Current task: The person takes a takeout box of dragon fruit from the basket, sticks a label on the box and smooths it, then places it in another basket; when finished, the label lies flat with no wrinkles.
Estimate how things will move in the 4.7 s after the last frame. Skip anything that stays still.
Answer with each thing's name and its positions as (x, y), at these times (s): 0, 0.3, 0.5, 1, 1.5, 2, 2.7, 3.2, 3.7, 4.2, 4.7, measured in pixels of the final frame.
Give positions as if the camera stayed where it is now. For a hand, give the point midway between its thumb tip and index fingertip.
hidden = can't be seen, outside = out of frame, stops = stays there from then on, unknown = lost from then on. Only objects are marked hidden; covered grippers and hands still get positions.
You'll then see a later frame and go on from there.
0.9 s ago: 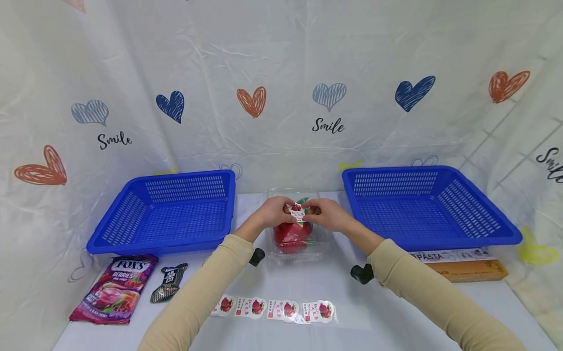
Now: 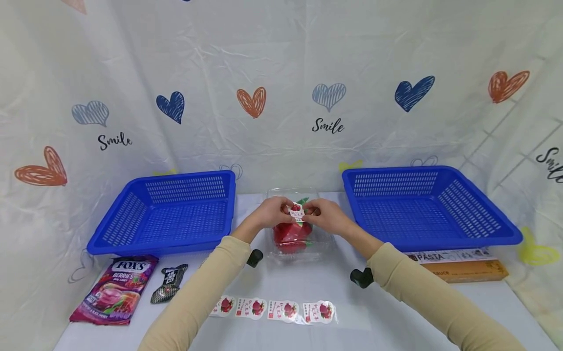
clear plastic takeout box of dragon fruit: (294, 228) (294, 228) (294, 228) (294, 228) (295, 226) (295, 226) (294, 225) (294, 225) (295, 225) (298, 218) (299, 214)
left hand: (303, 214) (301, 215) (299, 217) (289, 219) (285, 220) (284, 218) (283, 220) (282, 222) (282, 221) (284, 213) (284, 210)
right hand: (310, 215) (310, 214) (312, 216) (320, 214) (323, 214) (324, 216) (322, 220) (322, 219) (323, 219) (327, 211) (328, 207)

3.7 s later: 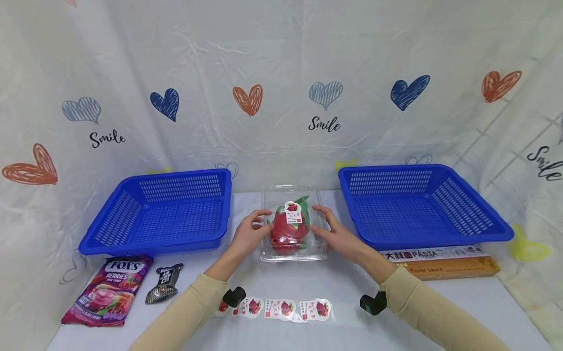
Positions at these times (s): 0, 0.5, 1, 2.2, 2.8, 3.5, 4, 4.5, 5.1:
clear plastic takeout box of dragon fruit: (292, 223) (294, 217) (296, 212) (320, 196) (353, 183) (378, 166) (395, 169) (406, 183) (413, 193)
white dragon fruit label sticker: (293, 213) (296, 206) (297, 202) (321, 183) (355, 167) (383, 149) (400, 152) (407, 168) (414, 178)
left hand: (279, 219) (281, 212) (281, 208) (288, 195) (308, 209) (366, 218) (367, 217) stops
right hand: (320, 217) (323, 209) (325, 206) (354, 186) (393, 169) (423, 154) (439, 158) (445, 172) (452, 180)

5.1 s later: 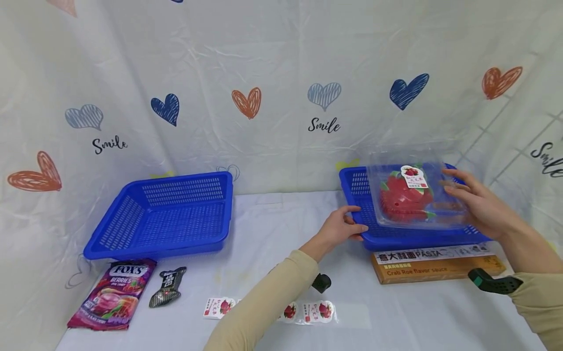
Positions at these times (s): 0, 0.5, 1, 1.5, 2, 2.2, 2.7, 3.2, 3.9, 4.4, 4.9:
clear plastic takeout box of dragon fruit: (413, 192) (414, 196) (414, 201) (412, 202) (411, 204) (407, 205) stops
white dragon fruit label sticker: (414, 177) (414, 184) (412, 190) (411, 192) (410, 195) stops
right hand: (454, 179) (452, 185) (448, 187) (446, 188) (442, 194) (440, 197) stops

